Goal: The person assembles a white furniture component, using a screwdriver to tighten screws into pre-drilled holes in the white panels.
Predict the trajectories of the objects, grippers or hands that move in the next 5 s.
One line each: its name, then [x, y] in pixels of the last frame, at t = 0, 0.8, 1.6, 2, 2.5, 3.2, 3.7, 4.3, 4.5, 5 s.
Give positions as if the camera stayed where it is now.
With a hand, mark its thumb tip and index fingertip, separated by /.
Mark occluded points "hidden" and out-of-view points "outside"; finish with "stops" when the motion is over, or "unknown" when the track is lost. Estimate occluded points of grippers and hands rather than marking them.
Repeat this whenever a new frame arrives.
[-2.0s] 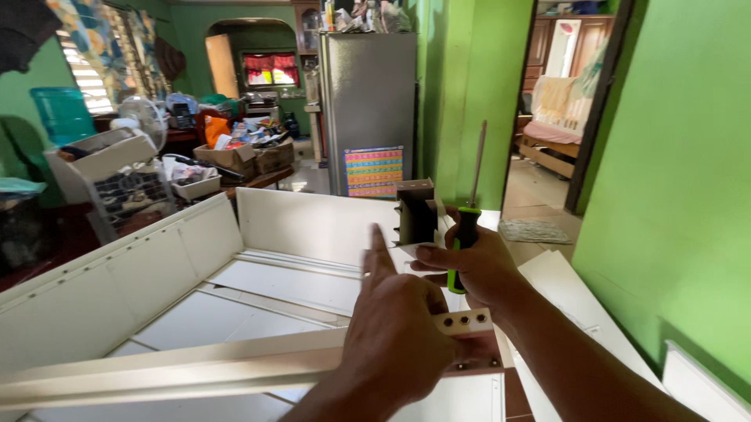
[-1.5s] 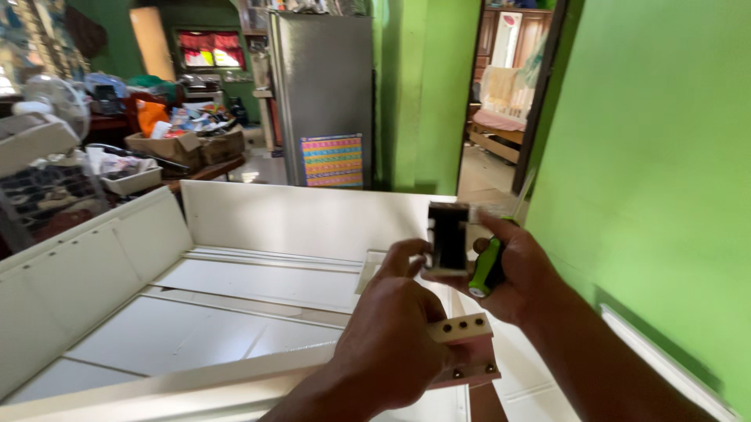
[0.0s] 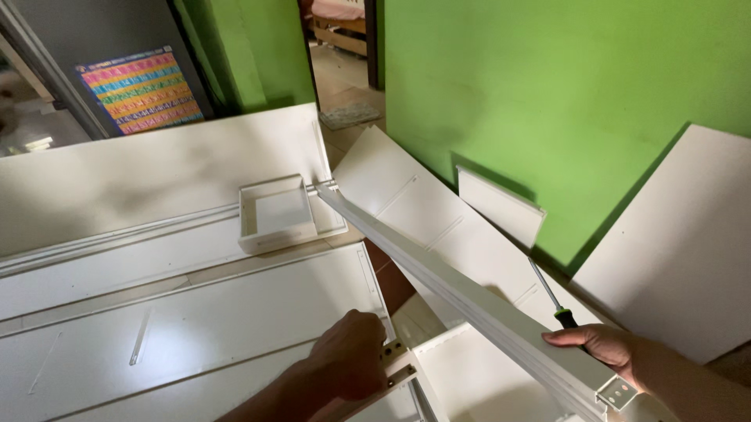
green and black screwdriver: [561, 309] [583, 391] outside outside outside [409, 311] [358, 298] [291, 318] [259, 379] outside
long white rail: [452, 288] [474, 306] [465, 309] [475, 317] [475, 321] [367, 238] stops
long white rail with screw brackets: [381, 369] [336, 421] [354, 414] [377, 403] [390, 415] outside outside outside outside outside
left hand: [374, 376]/[365, 367] [346, 419]/[332, 411] [369, 400]/[361, 396] [388, 388]/[383, 386] [396, 395]/[396, 395] [360, 387]/[350, 382] [374, 354]/[358, 350] [301, 388]/[289, 368] outside outside
right hand: [552, 338]/[548, 361] outside outside outside outside [400, 340]/[399, 341] [362, 312]/[348, 338] [308, 350]/[298, 350] [289, 421]/[287, 409] outside

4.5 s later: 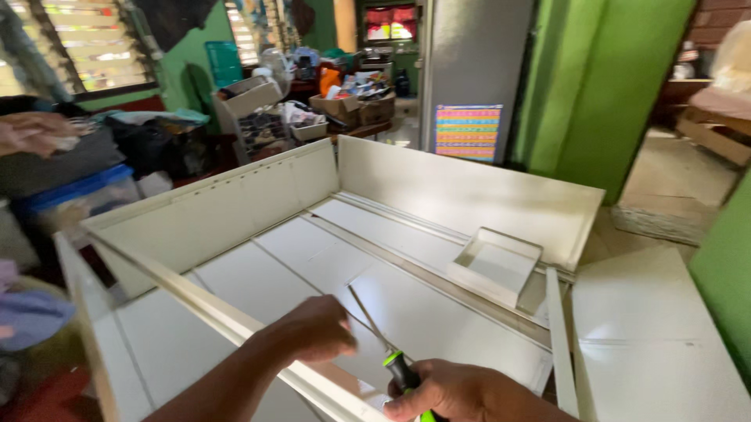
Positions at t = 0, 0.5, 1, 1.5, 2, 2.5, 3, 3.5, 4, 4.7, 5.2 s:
green and black screwdriver: [395, 361] [317, 418] outside [250, 329] [221, 311] [176, 325] [194, 344] [183, 308] [148, 247] [147, 244] [127, 251]
long white rail with screw brackets: [223, 319] [182, 347] [158, 393] [118, 420] [75, 359] [128, 305] [154, 319] [124, 307] [130, 247] [113, 267] [112, 256]
left hand: [346, 355]/[345, 349] [237, 383]/[234, 381] outside outside outside [182, 411]/[162, 421] [130, 375]/[116, 412] [104, 312]/[151, 353] [103, 268]/[122, 309] [109, 266]/[136, 304] unknown
right hand: [389, 410]/[395, 402] outside outside [247, 353]/[258, 355] [213, 336]/[240, 327] [155, 346]/[184, 350] [170, 365]/[193, 364] [164, 317]/[182, 317] [130, 250]/[135, 261] [133, 249]/[146, 252] [114, 253]/[119, 256]

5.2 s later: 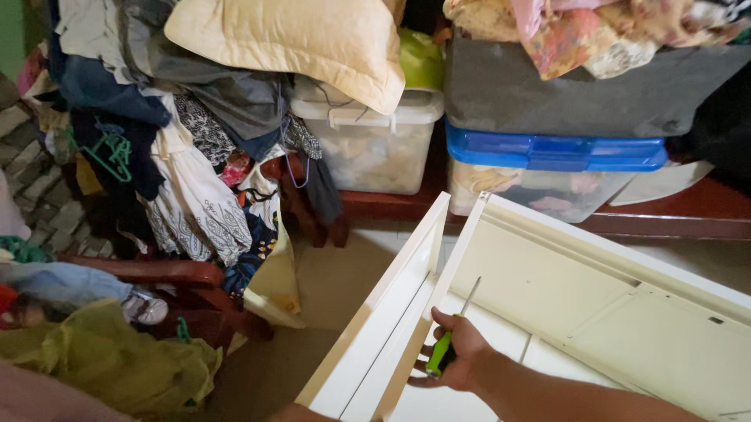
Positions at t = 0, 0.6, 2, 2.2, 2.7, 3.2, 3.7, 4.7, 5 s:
green and black screwdriver: [451, 331] [436, 269] [479, 201] [482, 197] [472, 220] [479, 258] [478, 284] [512, 302] [529, 301]
long white rail with screw brackets: [426, 319] [415, 271] [396, 253] [392, 252] [379, 277] [374, 301] [367, 328] [394, 314] [402, 311]
large white panel with holes: [610, 305] [610, 305] [529, 246] [523, 241] [522, 247] [527, 271] [528, 294] [555, 300] [569, 300]
right hand: [433, 309]/[434, 331] [420, 256]/[416, 270] [479, 212]/[491, 205] [478, 216]/[486, 205] [483, 230]/[480, 225] [491, 264]/[489, 256] [489, 290]/[489, 282] [522, 308]/[521, 297] [537, 307]/[538, 298]

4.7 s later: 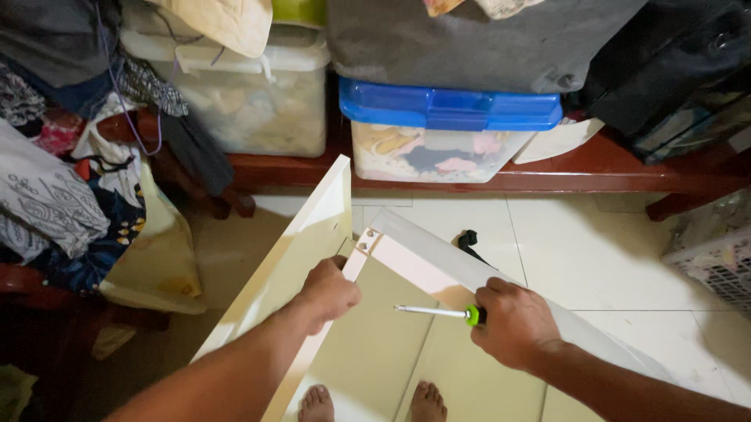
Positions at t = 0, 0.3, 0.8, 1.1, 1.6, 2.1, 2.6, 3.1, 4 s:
green and black screwdriver: [471, 314] [491, 318] [516, 325] [519, 313] [534, 266] [668, 405] [625, 400] [611, 340] [664, 315]
long white rail with screw brackets: [322, 322] [328, 325] [344, 323] [336, 319] [331, 320] [334, 317] [308, 296] [262, 243] [226, 245]
large white panel with holes: [522, 314] [541, 316] [583, 326] [591, 337] [579, 341] [605, 337] [595, 324] [584, 297] [599, 267]
left hand: [354, 295]/[358, 275] [362, 299]/[366, 272] [374, 299]/[377, 273] [371, 297]/[373, 272] [361, 291]/[367, 271] [367, 284]/[366, 279] [350, 265]/[352, 251] [312, 204]/[316, 196] [313, 146]/[292, 98]
right hand: [481, 322]/[482, 308] [500, 326]/[503, 315] [525, 335]/[529, 321] [505, 329]/[528, 315] [504, 284]/[515, 303] [669, 360]/[643, 384] [723, 418]/[651, 374] [701, 351]/[638, 310] outside/[707, 290]

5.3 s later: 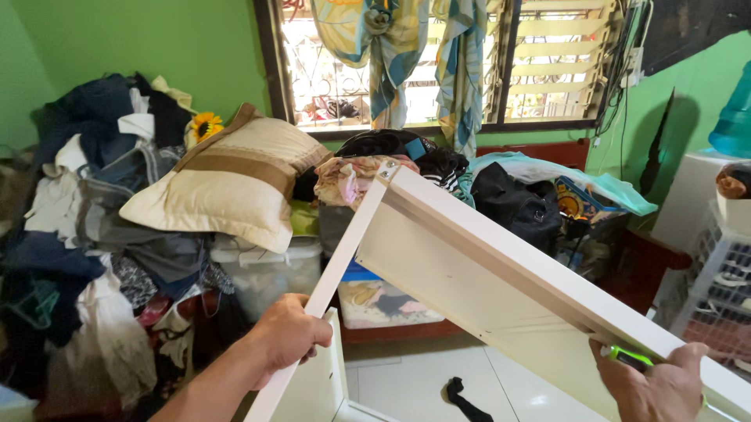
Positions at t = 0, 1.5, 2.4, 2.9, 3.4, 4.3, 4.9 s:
green and black screwdriver: [631, 358] outside outside hidden hidden hidden hidden
long white rail with screw brackets: [319, 299] outside outside hidden hidden hidden hidden
large white panel with holes: [540, 316] [605, 348] hidden hidden hidden hidden hidden
left hand: [327, 338]/[327, 327] outside outside unknown
right hand: [699, 350]/[650, 337] outside outside unknown

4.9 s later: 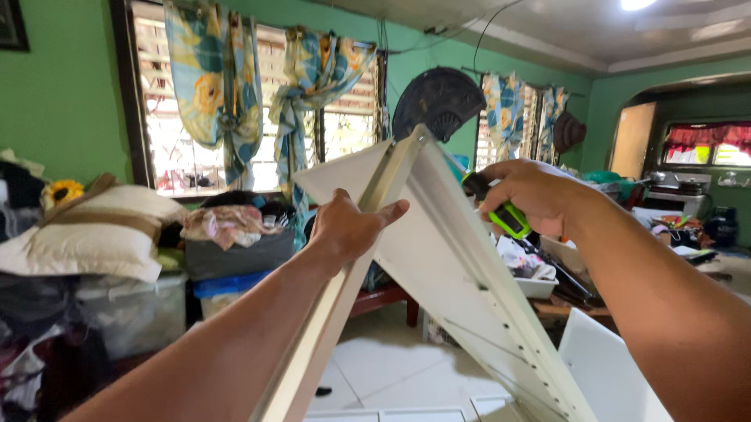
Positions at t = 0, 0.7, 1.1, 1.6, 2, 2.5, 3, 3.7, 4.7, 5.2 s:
green and black screwdriver: [490, 202] [465, 152] [466, 151] [470, 152] [468, 155] [470, 132] [466, 120] [468, 128] [473, 117] [470, 120]
long white rail with screw brackets: [343, 275] [313, 243] [317, 253] [325, 251] [328, 251] [331, 247] stops
large white panel with holes: [458, 270] [443, 269] [448, 267] [447, 267] [444, 264] [434, 259] [430, 255] [433, 257] [435, 261] [435, 263]
left hand: [406, 211]/[354, 210] [385, 168]/[375, 128] [393, 165]/[385, 132] [393, 168]/[384, 134] [392, 169]/[382, 135] [392, 168]/[382, 138] [392, 167]/[383, 136] [392, 164]/[381, 136] [392, 168]/[383, 137] [391, 167]/[388, 140]
right hand: [481, 205]/[472, 194] [480, 162]/[474, 153] [483, 163]/[479, 153] [490, 165]/[485, 152] [483, 172]/[478, 156] [484, 119]/[490, 130] [468, 110]/[489, 118] [483, 88]/[506, 126] [502, 76]/[511, 92] [505, 93]/[514, 114]

